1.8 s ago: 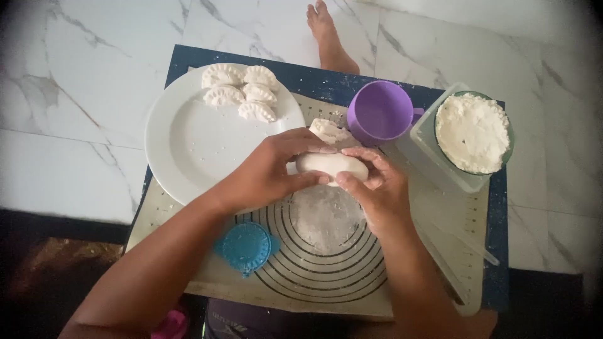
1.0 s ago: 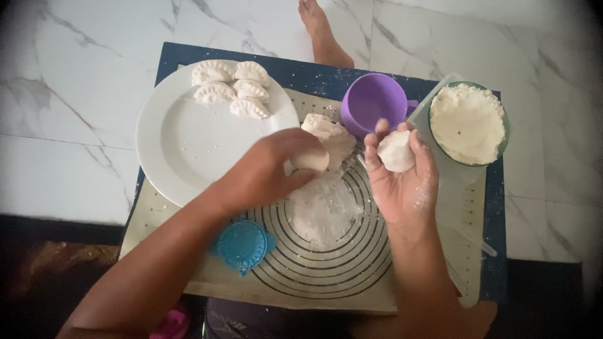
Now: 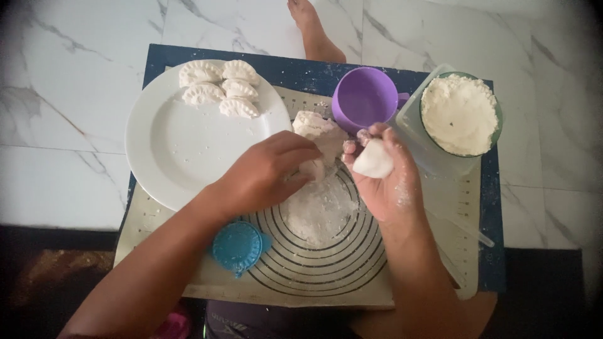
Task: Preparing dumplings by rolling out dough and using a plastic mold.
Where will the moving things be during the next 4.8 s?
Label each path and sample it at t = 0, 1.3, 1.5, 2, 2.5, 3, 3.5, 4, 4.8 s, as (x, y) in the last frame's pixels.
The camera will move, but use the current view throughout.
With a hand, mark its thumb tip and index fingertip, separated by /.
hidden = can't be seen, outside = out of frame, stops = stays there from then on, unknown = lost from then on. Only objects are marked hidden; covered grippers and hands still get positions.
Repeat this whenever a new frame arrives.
white dough piece: (373, 159) (338, 151) (323, 169) (309, 168) (308, 169) (312, 171) (322, 162) (315, 150) (316, 159)
left hand: (305, 174)/(321, 154) (302, 154)/(307, 127) (315, 184)/(325, 138) (317, 186)/(319, 154) (319, 185)/(318, 157) (324, 187)/(322, 159) (313, 178)/(319, 141) (317, 173)/(315, 121) (316, 175)/(315, 148)
right hand: (395, 133)/(371, 132) (330, 174)/(344, 131) (305, 188)/(327, 156) (297, 177)/(309, 149) (300, 178)/(312, 147) (301, 182)/(316, 150) (302, 173)/(329, 145) (321, 161)/(327, 136) (319, 163)/(322, 155)

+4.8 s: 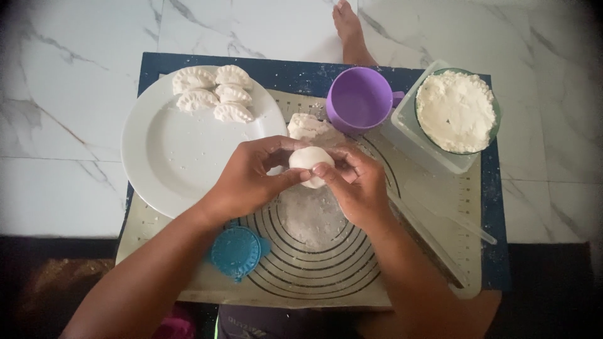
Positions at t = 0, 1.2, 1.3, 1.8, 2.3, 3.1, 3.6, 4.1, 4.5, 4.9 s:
white dough piece: (311, 163) (315, 164) (315, 164) (314, 158) (320, 164) (323, 161) (321, 165) (321, 163) (318, 169) (313, 166)
left hand: (310, 181)/(310, 152) (318, 185)/(307, 143) (318, 184)/(307, 144) (308, 169)/(295, 128) (314, 180)/(306, 142) (309, 171)/(299, 128) (312, 173)/(303, 138) (310, 175)/(299, 131) (310, 182)/(303, 141) (310, 174)/(302, 131)
right hand: (314, 168)/(318, 158) (312, 166)/(318, 158) (313, 164)/(318, 158) (315, 165)/(314, 152) (318, 163)/(318, 154) (326, 160)/(326, 149) (320, 161)/(321, 153) (326, 158)/(322, 147) (323, 165)/(323, 159) (319, 162)/(317, 154)

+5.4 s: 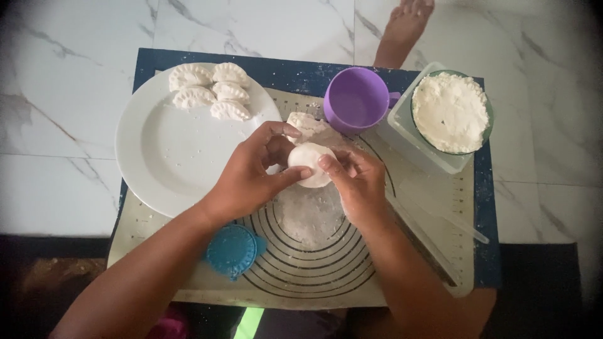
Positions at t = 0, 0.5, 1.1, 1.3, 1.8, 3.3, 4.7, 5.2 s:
white dough piece: (312, 165) (308, 167) (308, 169) (313, 164) (317, 163) (317, 167) (318, 163) (326, 158)
left hand: (307, 176)/(299, 132) (306, 174)/(307, 140) (310, 179)/(313, 143) (310, 183)/(309, 137) (312, 183)/(308, 143) (311, 176)/(309, 144) (290, 145)/(291, 117) (287, 144)/(291, 121)
right hand: (320, 162)/(321, 157) (320, 161)/(318, 160) (311, 166)/(311, 166) (316, 158)/(315, 156) (328, 155)/(324, 155) (327, 155)/(323, 159) (315, 168)/(322, 146) (324, 161)/(329, 140)

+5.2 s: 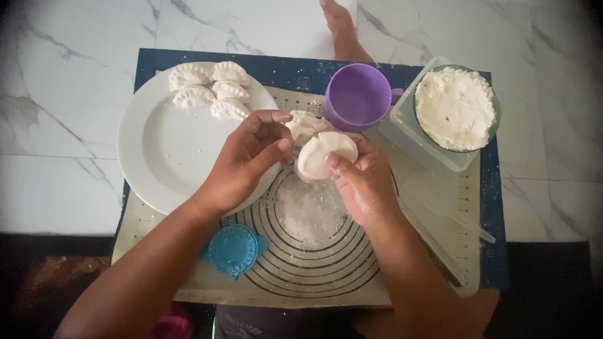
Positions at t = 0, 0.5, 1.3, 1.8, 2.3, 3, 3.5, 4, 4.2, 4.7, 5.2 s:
white dough piece: (326, 155) (321, 156) (315, 160) (308, 161) (307, 165) (316, 165) (312, 152) (312, 165) (314, 169) (311, 170) (316, 166)
left hand: (285, 142)/(290, 118) (311, 175)/(306, 139) (308, 176)/(303, 143) (305, 171)/(302, 138) (306, 171)/(304, 146) (308, 171)/(306, 146) (298, 157)/(300, 137) (304, 162)/(306, 145) (306, 166)/(308, 151) (306, 167)/(308, 151) (301, 163)/(300, 145)
right hand: (324, 158)/(329, 137) (332, 154)/(327, 135) (325, 159)/(324, 145) (311, 165)/(320, 148) (303, 167)/(315, 152) (316, 163)/(322, 148) (322, 157)/(329, 132) (320, 163)/(322, 144) (320, 164)/(321, 150) (322, 163)/(320, 154) (325, 156)/(326, 149)

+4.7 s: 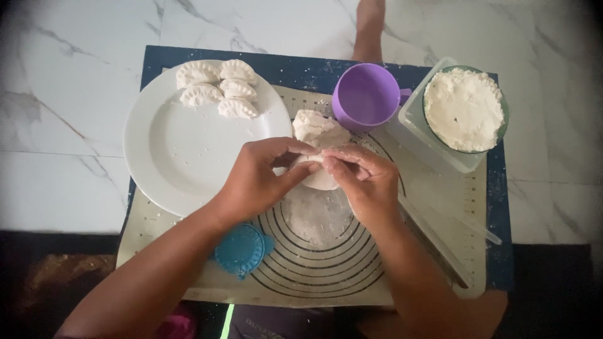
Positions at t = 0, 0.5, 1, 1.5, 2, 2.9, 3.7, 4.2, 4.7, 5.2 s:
white dough piece: (318, 170) (322, 167) (322, 172) (320, 166) (340, 156) (345, 162) (329, 232) (329, 232) (325, 226) (323, 232)
metal rolling pin: (417, 223) (417, 223) (417, 223) (417, 223) (417, 223) hidden (400, 203) (411, 222) stops
left hand: (313, 168)/(315, 152) (307, 163)/(307, 145) (311, 166)/(313, 153) (312, 161)/(309, 139) (288, 136)/(296, 124) (296, 139)/(296, 121) (295, 146)/(297, 129) (310, 172)/(315, 156) (306, 164)/(311, 152) (306, 167)/(308, 156)
right hand: (328, 164)/(326, 154) (331, 157)/(332, 149) (326, 162)/(326, 155) (316, 175)/(324, 140) (337, 160)/(345, 124) (374, 158)/(345, 137) (413, 237)/(422, 211) (336, 236)/(356, 207) (305, 224)/(327, 206) (309, 240)/(331, 206)

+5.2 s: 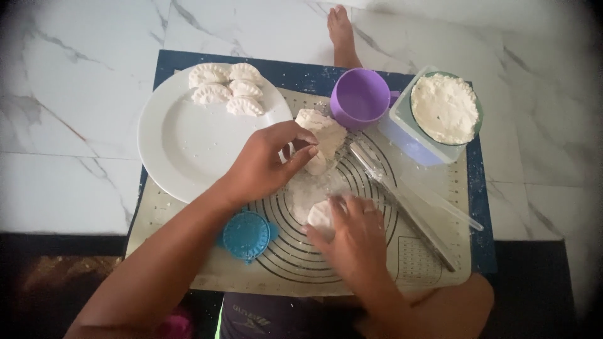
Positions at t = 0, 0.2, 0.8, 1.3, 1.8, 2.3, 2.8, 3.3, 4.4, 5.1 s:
metal rolling pin: (401, 206) (401, 206) (401, 206) (401, 206) (393, 200) (403, 199) (406, 205) (437, 188) (389, 208) (356, 200)
left hand: (312, 154)/(313, 145) (314, 153)/(313, 145) (310, 154)/(311, 146) (310, 157)/(312, 147) (312, 162)/(315, 151) (342, 184)/(358, 172) (411, 176)/(398, 184) (407, 186)/(398, 175) (340, 144)/(351, 134) (325, 222)/(339, 174)
right hand: (309, 229)/(329, 196) (311, 232)/(327, 203) (307, 227)/(338, 192) (335, 232)/(338, 195) (399, 222)/(408, 206) (423, 217)/(405, 201) (398, 219)/(394, 232) (486, 192)/(482, 195) (409, 231)/(410, 217) (370, 214)/(368, 194)

